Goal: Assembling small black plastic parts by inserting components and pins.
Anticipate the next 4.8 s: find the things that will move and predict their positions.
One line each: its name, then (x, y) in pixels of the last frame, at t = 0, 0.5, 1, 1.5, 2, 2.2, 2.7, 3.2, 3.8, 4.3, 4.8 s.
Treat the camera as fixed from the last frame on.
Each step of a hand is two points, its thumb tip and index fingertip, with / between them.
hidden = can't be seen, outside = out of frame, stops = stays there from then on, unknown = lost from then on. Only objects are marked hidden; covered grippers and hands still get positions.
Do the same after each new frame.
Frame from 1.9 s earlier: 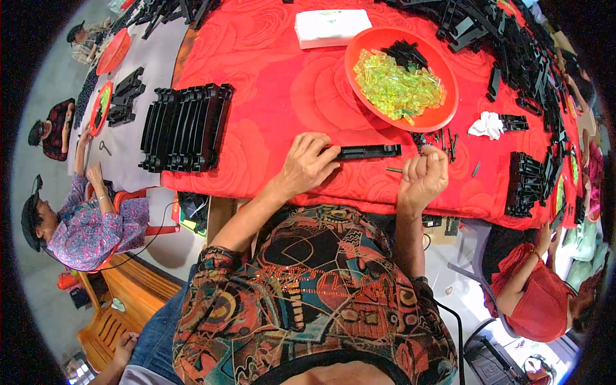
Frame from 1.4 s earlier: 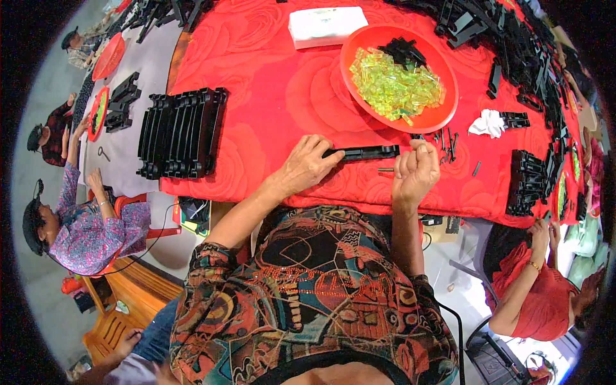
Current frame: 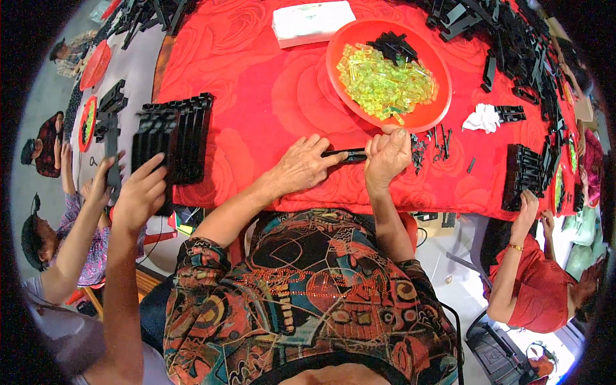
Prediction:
long black plastic part: (344, 155) (344, 153) (344, 155) (348, 155) (348, 155) (348, 155) (347, 154) (348, 155) (349, 154) (351, 148) (361, 156)
left hand: (323, 169)/(345, 155) (324, 168)/(344, 155) (326, 170)/(347, 155) (332, 167)/(348, 156) (329, 166)/(348, 154) (330, 166)/(349, 153) (329, 166)/(348, 154) (330, 167)/(348, 154) (338, 168)/(357, 155) (340, 160)/(361, 149) (347, 172)/(357, 158)
right hand: (402, 128)/(385, 130) (401, 126)/(384, 128) (384, 132)/(368, 133) (385, 124)/(371, 126) (408, 129)/(391, 128) (405, 127)/(388, 129) (402, 125)/(385, 127) (405, 129)/(388, 131) (387, 128)/(378, 131) (411, 139)/(401, 135) (418, 167)/(404, 160)

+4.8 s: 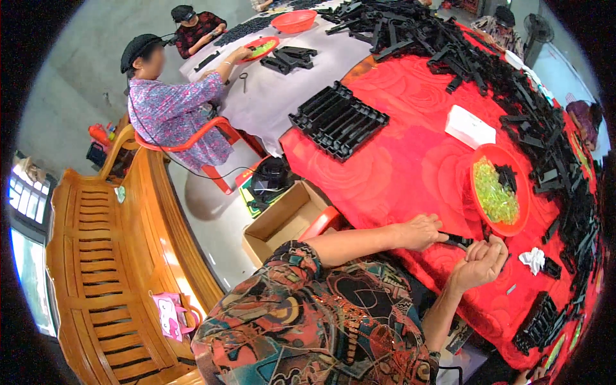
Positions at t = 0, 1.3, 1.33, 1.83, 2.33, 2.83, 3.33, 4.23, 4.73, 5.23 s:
long black plastic part: (449, 238) (453, 243) (452, 245) (446, 230) (440, 229) (434, 236) stops
thin metal pin tool: (464, 248) (456, 259) (456, 261) (461, 261) (467, 253) (457, 250) (447, 243) hidden hidden hidden
left hand: (432, 243)/(444, 239) (436, 245)/(441, 243) (435, 247)/(440, 245) (435, 236)/(444, 232) (424, 234)/(440, 223) (418, 236)/(430, 236) (418, 239)/(433, 237) (421, 233)/(434, 236) (419, 236)/(432, 235) (419, 236)/(429, 234)
right hand: (499, 245)/(493, 237) (491, 251)/(483, 245) (493, 252)/(485, 246) (496, 249)/(487, 244) (504, 249)/(495, 241) (492, 240)/(481, 235) (479, 233)/(469, 229) (485, 234)/(471, 227) (480, 231)/(467, 225) (485, 229)/(471, 225)

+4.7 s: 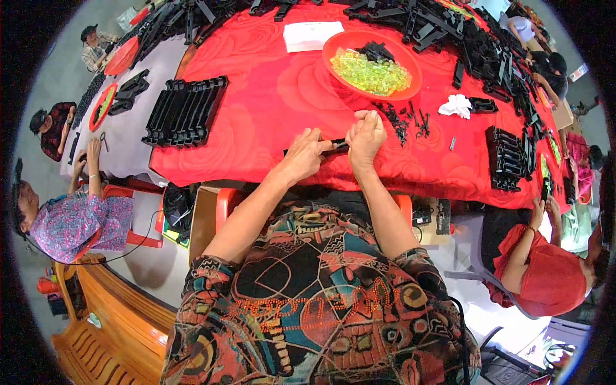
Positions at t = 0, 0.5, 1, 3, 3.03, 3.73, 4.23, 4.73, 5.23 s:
left hand: (320, 155)/(333, 146) (320, 155)/(328, 147) (319, 155)/(328, 147) (321, 157)/(331, 149) (321, 157)/(331, 148) (327, 153)/(329, 149) (326, 155)/(328, 148) (322, 158)/(328, 144) (310, 158)/(316, 149)
right hand: (374, 109)/(358, 113) (376, 104)/(359, 109) (363, 103)/(348, 113) (381, 111)/(367, 114) (378, 110)/(364, 113) (378, 107)/(364, 109) (384, 108)/(371, 109) (351, 136)/(353, 139) (349, 139)/(346, 141)

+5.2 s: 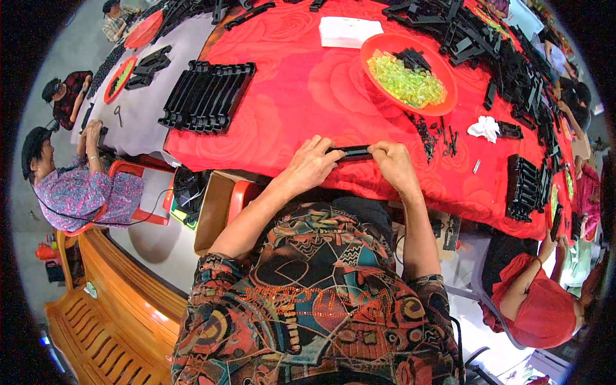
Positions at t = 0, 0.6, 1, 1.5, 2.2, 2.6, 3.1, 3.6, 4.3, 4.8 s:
long black plastic part: (350, 152) (360, 150) (360, 149) (361, 150) (364, 149) (362, 148) (365, 148) stops
thin metal pin tool: hidden (386, 188) (385, 187) (383, 186) (385, 185) (386, 185) (399, 154) (388, 147) stops
left hand: (333, 163)/(341, 154) (344, 166)/(347, 153) (350, 166)/(354, 152) (346, 167)/(355, 153) (345, 163)/(358, 151) stops
right hand: (376, 149)/(372, 150) (380, 149)/(371, 148) (382, 148)/(372, 148) (382, 147)/(372, 147) (376, 143)/(372, 148) (377, 146)/(372, 150) (428, 129)/(417, 123) (399, 139)/(405, 141) (397, 144)/(398, 140) (393, 148)/(400, 141)

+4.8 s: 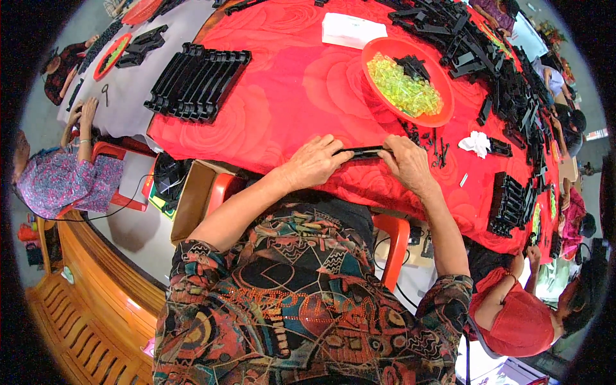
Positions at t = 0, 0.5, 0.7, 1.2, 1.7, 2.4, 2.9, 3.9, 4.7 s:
left hand: (337, 165)/(349, 154) (337, 166)/(349, 156) (337, 164)/(348, 155) (337, 163)/(354, 154) (334, 162)/(352, 154) (336, 163)/(350, 155) (336, 163)/(350, 156) (335, 161)/(350, 155) (344, 160)/(365, 150)
right hand: (382, 154)/(391, 148) (377, 154)/(390, 146) (375, 153)/(388, 146) (371, 149)/(381, 141) (381, 146)/(379, 144) (401, 129)/(395, 123) (400, 127)/(394, 122) (398, 132)/(392, 127) (413, 138)/(409, 132)

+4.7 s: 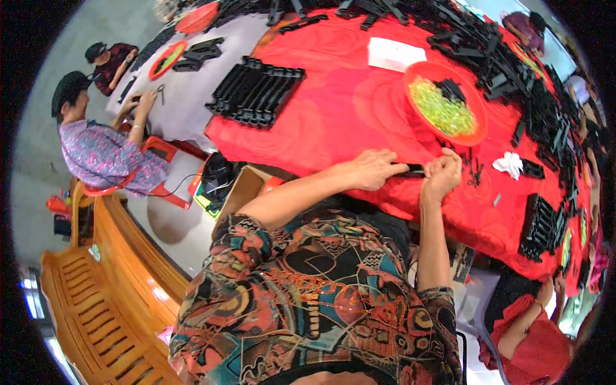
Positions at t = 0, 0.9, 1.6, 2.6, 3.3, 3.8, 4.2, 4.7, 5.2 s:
long black plastic part: (404, 170) (397, 165) (225, 89) stops
thin metal pin tool: (421, 172) (423, 169) (413, 178) (412, 180) (410, 184) (408, 188) (399, 193) (401, 192) hidden
left hand: (385, 175)/(405, 166) (381, 176)/(391, 166) (248, 100)/(242, 92) (247, 101)/(222, 82) (246, 101)/(220, 88) (245, 104)/(218, 89) (259, 74)/(244, 56) (266, 72)/(255, 67) (356, 63)/(356, 55)
right hand: (448, 155)/(445, 149) (456, 153)/(452, 148) (438, 154)/(436, 152) (439, 157)/(435, 154) (435, 161)/(433, 157) (432, 165)/(430, 163) (421, 170)/(419, 167) (425, 169)/(423, 168) (409, 164)/(411, 160)

